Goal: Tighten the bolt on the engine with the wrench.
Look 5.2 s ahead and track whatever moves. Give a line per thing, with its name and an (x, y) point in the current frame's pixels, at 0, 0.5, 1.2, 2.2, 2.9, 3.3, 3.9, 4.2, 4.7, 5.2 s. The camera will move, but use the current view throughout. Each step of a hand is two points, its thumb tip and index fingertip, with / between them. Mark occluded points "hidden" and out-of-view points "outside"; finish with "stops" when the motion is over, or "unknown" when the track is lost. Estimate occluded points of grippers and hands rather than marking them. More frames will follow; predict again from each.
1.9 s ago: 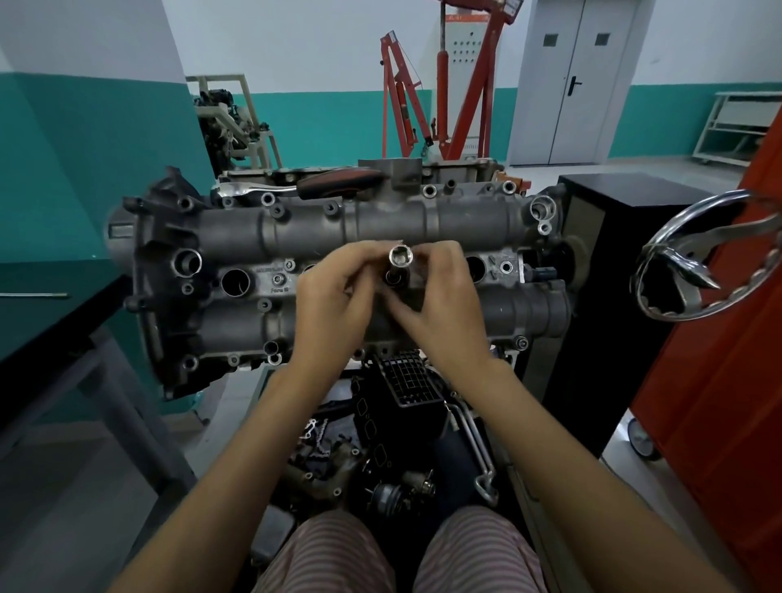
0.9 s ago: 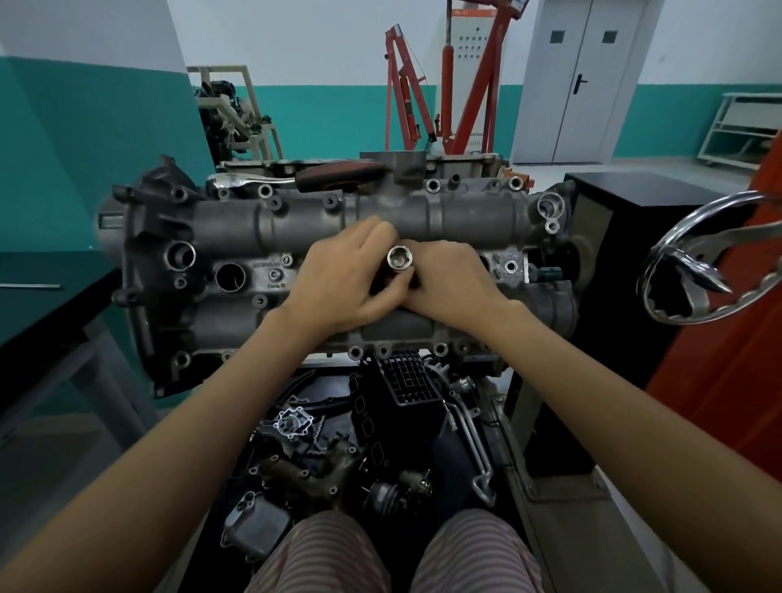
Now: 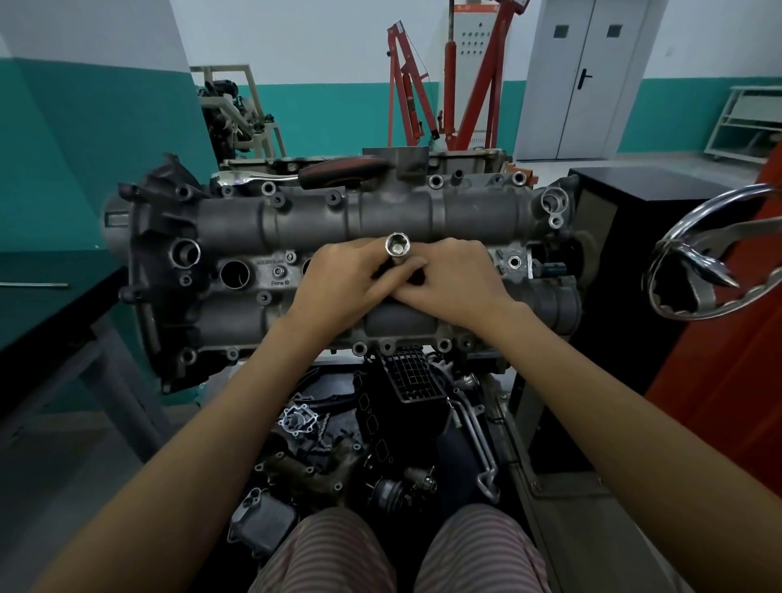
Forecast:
right hand: (384, 268)/(403, 269) (384, 270)/(404, 267) (396, 269)/(420, 278) (395, 266)/(413, 273) (386, 271)/(406, 256) (392, 270)/(405, 248) (390, 265)/(411, 271) (386, 270)/(406, 254) (385, 269)/(402, 266) (387, 267)/(410, 273)

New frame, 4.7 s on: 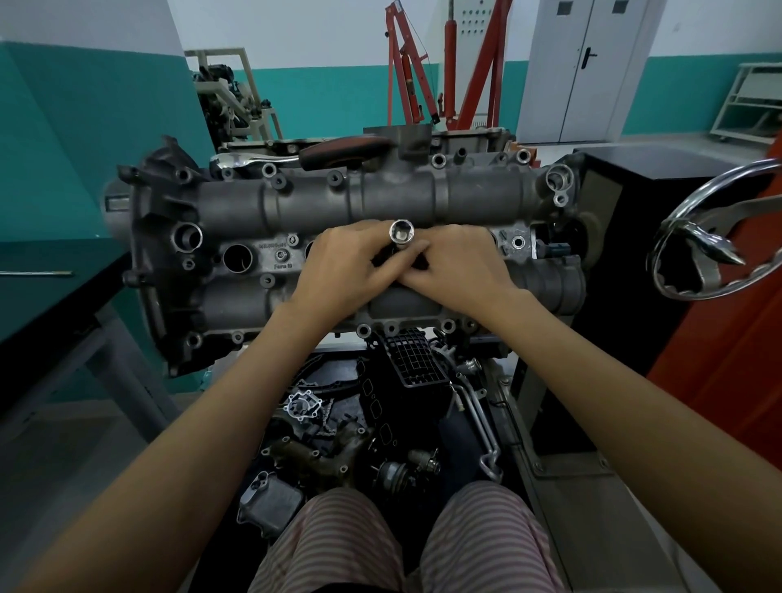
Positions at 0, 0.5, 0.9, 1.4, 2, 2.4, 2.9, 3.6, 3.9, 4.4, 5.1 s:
left hand: (418, 236)/(395, 252) (418, 234)/(389, 253) (417, 234)/(392, 248) (419, 236)/(395, 248) (420, 238)/(392, 247) (418, 237)/(398, 245) (418, 237)/(398, 248) (412, 238)/(399, 235) (418, 237)/(391, 249) (419, 239)/(393, 243) (412, 238)/(395, 237)
right hand: (388, 251)/(405, 248) (390, 249)/(413, 255) (387, 252)/(410, 251) (390, 246)/(407, 248) (394, 249)/(413, 248) (393, 246)/(407, 248) (393, 246)/(407, 246) (393, 249)/(409, 231) (394, 246)/(408, 245) (396, 247)/(412, 247) (393, 251)/(406, 226)

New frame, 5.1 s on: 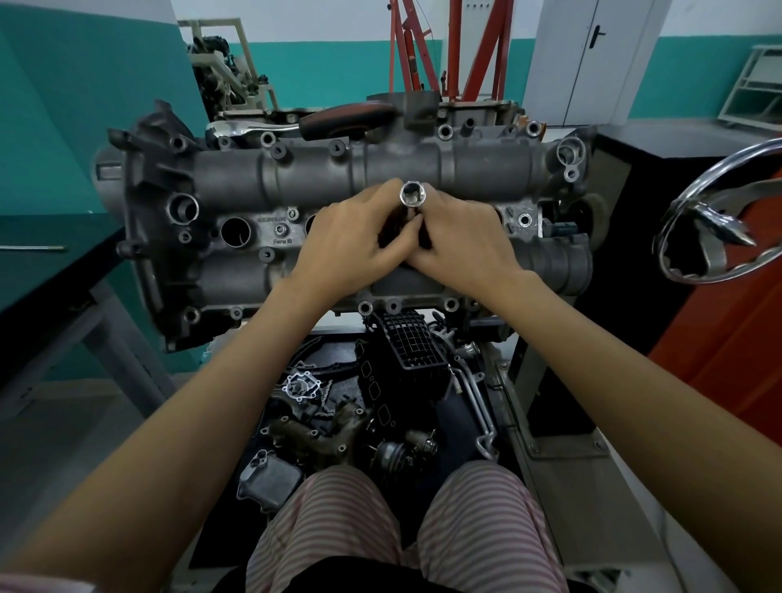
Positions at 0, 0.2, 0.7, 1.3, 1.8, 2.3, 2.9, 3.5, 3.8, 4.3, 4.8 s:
right hand: (396, 226)/(410, 202) (393, 223)/(410, 220) (394, 225)/(417, 230) (398, 225)/(421, 231) (399, 226)/(416, 223) (401, 227)/(420, 220) (402, 226)/(413, 210) (401, 229)/(419, 219) (396, 228)/(418, 224) (397, 227)/(418, 233) (402, 225)/(424, 245)

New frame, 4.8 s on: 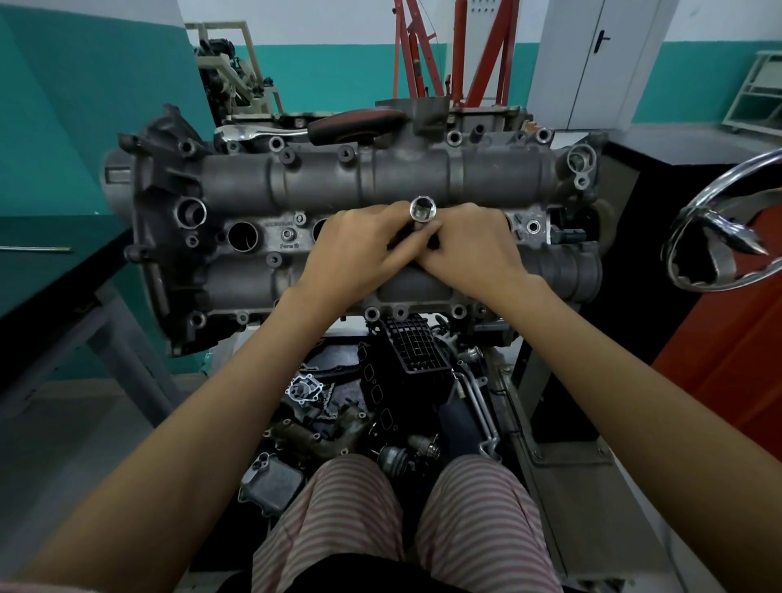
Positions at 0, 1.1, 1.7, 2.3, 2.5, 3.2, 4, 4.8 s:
right hand: (410, 231)/(431, 251) (411, 232)/(431, 247) (411, 232)/(427, 242) (410, 233)/(424, 219) (398, 230)/(415, 221) (406, 231)/(425, 216) (405, 230)/(422, 226) (402, 230)/(418, 234)

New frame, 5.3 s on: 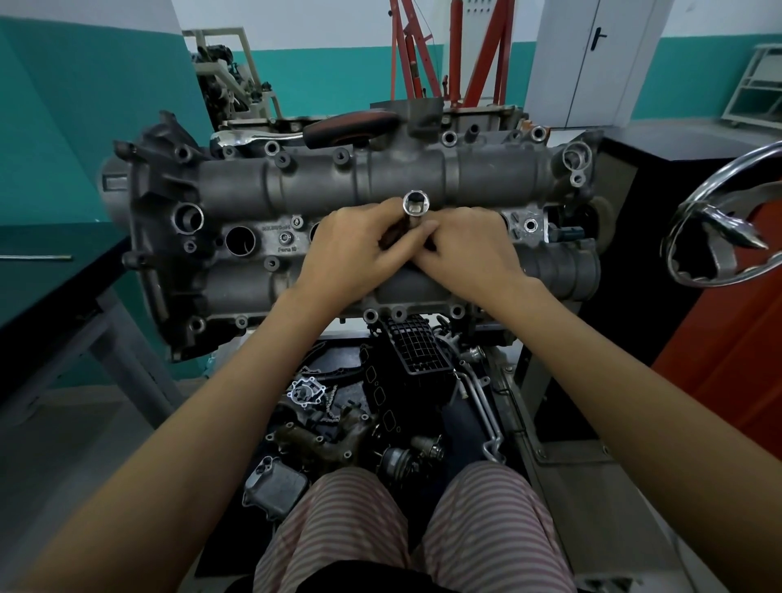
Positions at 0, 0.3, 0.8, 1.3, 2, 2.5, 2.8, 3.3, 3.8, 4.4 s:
right hand: (398, 228)/(416, 236) (398, 234)/(419, 215) (394, 235)/(414, 219) (401, 233)/(421, 228) (404, 231)/(424, 237) (403, 228)/(417, 226) (395, 235)/(416, 231) (399, 231)/(415, 232) (403, 229)/(420, 231) (405, 232)/(420, 216)

